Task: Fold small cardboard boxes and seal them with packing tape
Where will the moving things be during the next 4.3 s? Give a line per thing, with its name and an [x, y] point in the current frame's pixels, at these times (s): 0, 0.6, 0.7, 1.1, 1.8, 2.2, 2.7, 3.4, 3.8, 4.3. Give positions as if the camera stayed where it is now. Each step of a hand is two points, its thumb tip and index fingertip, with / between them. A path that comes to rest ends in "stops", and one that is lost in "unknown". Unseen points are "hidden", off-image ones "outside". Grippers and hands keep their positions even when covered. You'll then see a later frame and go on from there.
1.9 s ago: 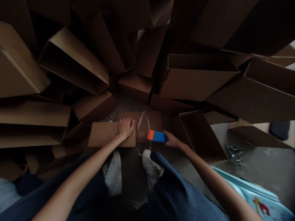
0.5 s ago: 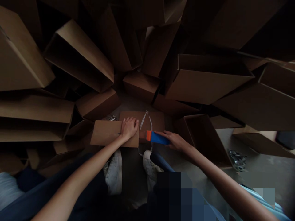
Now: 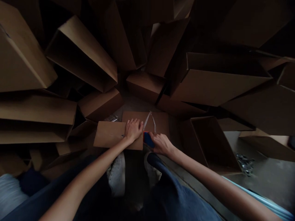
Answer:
blue and orange tape dispenser: [149, 139] [146, 137] [147, 135] [147, 135] [148, 134] [153, 139] [165, 143] [162, 141] [161, 139] [152, 134]

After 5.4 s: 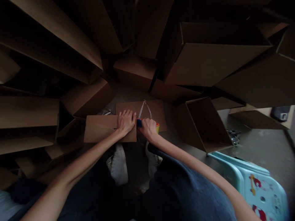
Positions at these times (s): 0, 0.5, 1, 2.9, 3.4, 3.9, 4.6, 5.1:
blue and orange tape dispenser: [144, 125] [151, 126] [168, 130] [147, 126] hidden hidden [157, 117] [158, 120]
right hand: [138, 127]/[142, 124] [149, 128]/[156, 125] [169, 133]/[174, 132] [144, 125]/[146, 124] unknown

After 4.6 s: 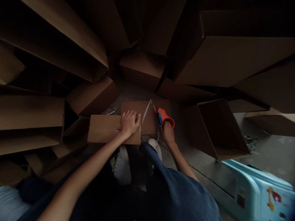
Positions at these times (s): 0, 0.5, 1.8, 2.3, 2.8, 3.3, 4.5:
small cardboard box: [115, 130] [117, 129] [113, 132] [126, 133] [133, 135] [132, 147] [132, 150]
left hand: [140, 114]/[138, 117] [140, 114]/[138, 117] [140, 117]/[138, 118] [117, 106]/[125, 103] [121, 155]/[122, 145] [123, 163]/[116, 162] [139, 176]/[113, 130]
right hand: [163, 125]/[164, 122] [143, 134]/[140, 124] unknown

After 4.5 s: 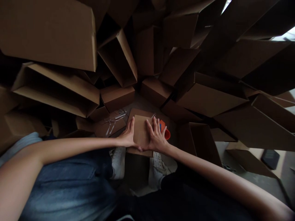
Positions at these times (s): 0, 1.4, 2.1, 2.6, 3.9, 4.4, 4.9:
left hand: [143, 151]/[132, 117] [142, 142]/[132, 116] [140, 140]/[133, 114] [139, 142]/[133, 115] [139, 141]/[134, 115] [141, 137]/[134, 115] [140, 133]/[134, 115]

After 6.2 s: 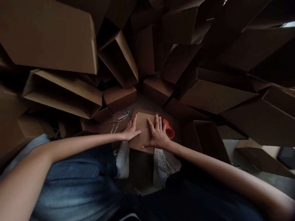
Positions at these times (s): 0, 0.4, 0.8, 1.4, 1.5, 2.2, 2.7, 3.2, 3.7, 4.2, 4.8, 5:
left hand: [140, 131]/[136, 115] [141, 131]/[136, 114] [142, 134]/[136, 115] [145, 136]/[137, 114] [145, 137]/[137, 114] [143, 134]/[135, 116] stops

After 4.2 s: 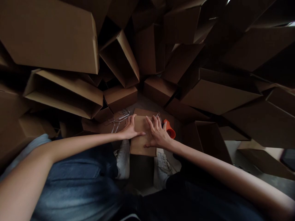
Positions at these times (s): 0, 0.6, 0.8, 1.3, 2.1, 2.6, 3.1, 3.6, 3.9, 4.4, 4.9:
left hand: [145, 134]/[138, 114] [146, 134]/[138, 114] [146, 134]/[138, 114] [145, 134]/[137, 114] [144, 142]/[135, 114] [143, 140]/[135, 114] [144, 137]/[136, 114] [144, 140]/[135, 114] [144, 136]/[137, 115] [143, 138]/[138, 116] [141, 135]/[138, 118]
right hand: [145, 146]/[146, 117] [145, 141]/[146, 114] [146, 141]/[147, 115] [148, 135]/[149, 113] [146, 146]/[146, 118] [145, 146]/[146, 119] [144, 142]/[146, 118] [146, 135]/[146, 116] [147, 131]/[147, 115] [144, 134]/[147, 116] [146, 131]/[148, 112]

